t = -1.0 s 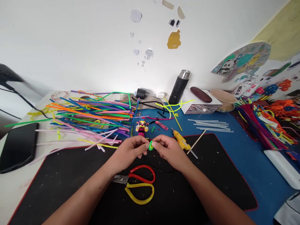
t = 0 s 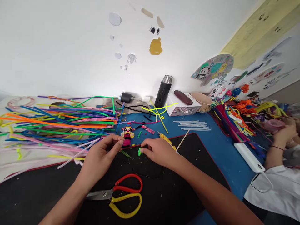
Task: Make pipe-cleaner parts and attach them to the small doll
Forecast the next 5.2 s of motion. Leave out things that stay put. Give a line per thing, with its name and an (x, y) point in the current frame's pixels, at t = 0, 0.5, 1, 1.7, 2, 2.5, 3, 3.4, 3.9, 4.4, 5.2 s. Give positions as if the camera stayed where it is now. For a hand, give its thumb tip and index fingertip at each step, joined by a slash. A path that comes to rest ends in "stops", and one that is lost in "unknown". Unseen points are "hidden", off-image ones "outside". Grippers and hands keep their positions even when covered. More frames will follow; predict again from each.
green pipe-cleaner ring: (140, 151) (144, 143) (143, 144) (144, 149) (143, 155) stops
short yellow pipe-cleaner piece: (162, 117) (162, 117) (162, 117) (162, 117) (162, 117) (162, 117) (162, 117) (163, 116) (148, 139) (139, 158) (139, 157)
left hand: (124, 140)/(123, 144) (124, 139)/(122, 143) (125, 141)/(124, 144) (126, 142)/(125, 144) (127, 142)/(126, 144) (125, 142)/(119, 145) (123, 140)/(119, 148) (124, 141)/(120, 147) (132, 148)/(133, 141) (137, 155)/(137, 157) (140, 157)/(137, 152)
right hand: (142, 149)/(142, 148) (148, 140)/(147, 141) (145, 146)/(144, 144) (145, 152)/(144, 149) (146, 155)/(141, 155) (156, 130)/(158, 134) (165, 119)/(164, 119) (164, 118)/(163, 118) (149, 138)/(151, 140) (138, 155)/(140, 157) (143, 156)/(144, 157)

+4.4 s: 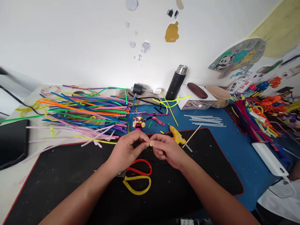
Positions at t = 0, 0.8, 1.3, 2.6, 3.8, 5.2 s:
left hand: (148, 142)/(148, 144) (151, 144)/(148, 140) (152, 149)/(151, 141) (153, 150)/(152, 149) (156, 154)/(153, 154) (147, 142)/(149, 141)
right hand: (149, 141)/(151, 145) (154, 144)/(154, 145) (153, 147)/(153, 150) (153, 146)/(154, 147) (147, 157)/(154, 161) (159, 148)/(158, 152)

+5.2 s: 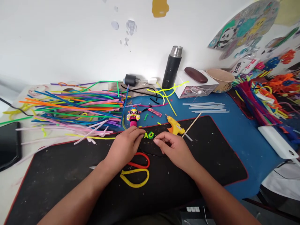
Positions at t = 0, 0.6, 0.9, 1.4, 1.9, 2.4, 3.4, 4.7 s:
short yellow pipe-cleaner piece: (146, 135) (147, 136) (147, 136) (146, 136) (149, 135) (150, 138) (152, 138) (151, 134)
left hand: (142, 134)/(146, 134) (143, 136)/(146, 134) (144, 136)/(144, 137) (143, 136)/(146, 136) (149, 134)/(145, 140) (151, 139)/(146, 146) (148, 139)/(149, 142) (152, 135)/(151, 139)
right hand: (155, 140)/(155, 144) (156, 134)/(154, 138) (156, 135)/(155, 138) (156, 135)/(155, 138) (151, 140)/(151, 135) (152, 140)/(148, 140) (154, 138)/(153, 142) (155, 134)/(153, 137)

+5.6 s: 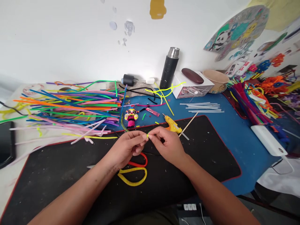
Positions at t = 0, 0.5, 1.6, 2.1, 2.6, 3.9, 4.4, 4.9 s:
left hand: (149, 136)/(144, 143) (146, 137)/(142, 146) (146, 138)/(143, 143) (147, 139)/(144, 145) (147, 140)/(145, 144) (144, 132)/(143, 135) (143, 132)/(144, 136) (147, 135)/(146, 133)
right hand: (150, 136)/(149, 138) (150, 139)/(148, 142) (149, 140)/(147, 140) (149, 140)/(150, 145) (150, 140)/(150, 144) (154, 131)/(154, 135) stops

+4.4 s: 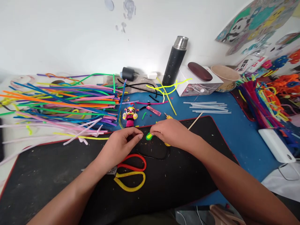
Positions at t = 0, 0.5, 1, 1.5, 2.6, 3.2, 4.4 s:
green pipe-cleaner ring: (149, 137) (149, 137) (149, 137) (149, 139) (149, 140) (145, 134) (138, 128)
short yellow pipe-cleaner piece: (150, 136) (150, 136) (149, 136) (148, 137) hidden hidden (139, 126)
left hand: (143, 135)/(143, 138) (147, 137)/(146, 134) (145, 137)/(146, 137) (144, 138)/(145, 139) (144, 138)/(146, 141) (145, 137)/(143, 138) (138, 129)/(138, 131)
right hand: (154, 132)/(154, 136) (154, 132)/(155, 137) (152, 133)/(153, 137) (152, 134)/(153, 138) (151, 137)/(151, 138) (148, 131)/(147, 132) (140, 125)/(141, 126)

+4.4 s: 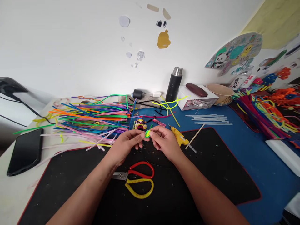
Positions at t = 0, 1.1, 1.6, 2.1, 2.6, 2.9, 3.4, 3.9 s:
left hand: (147, 134)/(147, 138) (151, 139)/(149, 141) (151, 140)/(148, 140) (150, 137)/(147, 139) (152, 140)/(149, 136) (151, 138)/(148, 137) (152, 139)/(149, 137) (153, 140)/(149, 137)

